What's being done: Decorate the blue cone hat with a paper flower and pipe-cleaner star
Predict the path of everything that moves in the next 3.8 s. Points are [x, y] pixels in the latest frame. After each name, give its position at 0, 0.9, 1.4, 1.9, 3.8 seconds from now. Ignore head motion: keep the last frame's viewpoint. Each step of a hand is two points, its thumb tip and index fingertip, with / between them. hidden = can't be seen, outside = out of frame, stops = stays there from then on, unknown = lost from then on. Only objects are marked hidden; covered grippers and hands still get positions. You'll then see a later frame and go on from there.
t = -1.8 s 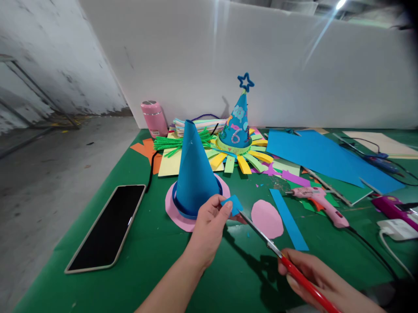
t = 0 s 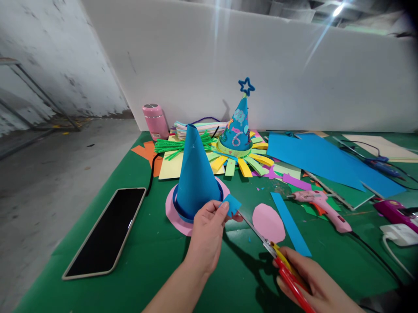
small blue paper piece: [233, 204] [234, 205] [234, 206] [242, 213] [238, 212]
scissors with red and yellow handles: [274, 254] [275, 253] [276, 253] [291, 229] [278, 203]
left hand: [231, 202]/[230, 211] [231, 202]/[231, 211] [232, 204]/[234, 213] [237, 209]/[238, 219] [240, 213]/[241, 218]
right hand: [277, 278]/[267, 262] [274, 281]/[265, 252] [279, 277]/[266, 254] [277, 249]/[280, 241] [256, 213]/[264, 212]

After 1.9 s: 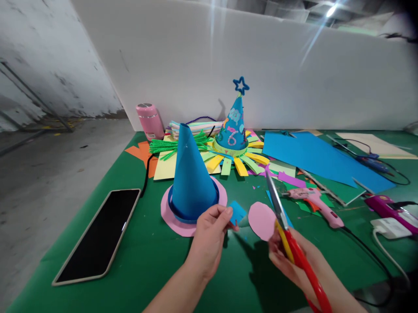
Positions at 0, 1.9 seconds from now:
scissors with red and yellow handles: [285, 227] [273, 201]
right hand: [272, 247]/[275, 238] [251, 212]/[259, 210]

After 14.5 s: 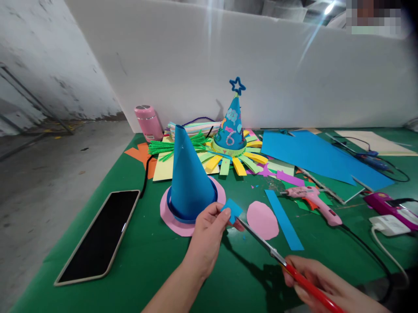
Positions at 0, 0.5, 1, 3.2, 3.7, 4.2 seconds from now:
scissors with red and yellow handles: hidden [267, 202] hidden hidden hidden [279, 267]
left hand: [232, 208]/[232, 216] [238, 215]/[240, 225] [237, 213]/[237, 220] [226, 205]/[225, 215] stops

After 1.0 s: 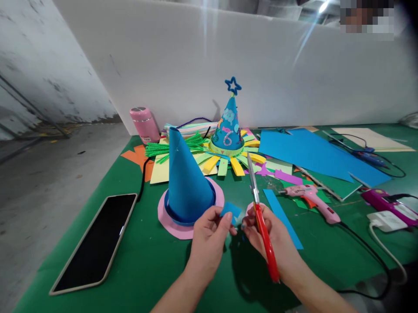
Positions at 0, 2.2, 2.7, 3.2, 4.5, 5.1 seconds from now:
left hand: [234, 215]/[235, 222] [224, 207]/[222, 218] stops

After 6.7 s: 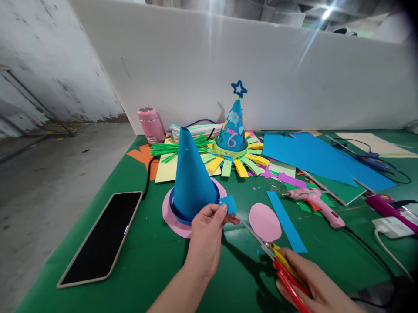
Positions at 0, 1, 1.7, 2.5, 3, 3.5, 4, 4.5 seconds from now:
small blue paper piece: [229, 204] [229, 203] [229, 204] [228, 204] [240, 213] stops
scissors with red and yellow handles: [272, 254] [271, 254] [271, 253] [277, 255] [272, 206] [270, 205] [268, 203] [268, 201]
left hand: [227, 206]/[227, 212] [227, 205]/[227, 213] [228, 205]/[228, 212] [227, 206]/[225, 214] [239, 215]/[237, 224] stops
right hand: [278, 285]/[267, 258] [277, 281]/[266, 255] [280, 281]/[266, 253] [290, 276]/[278, 261] [248, 226]/[258, 220] [245, 221]/[254, 216] [244, 221]/[251, 213] [247, 220]/[252, 212]

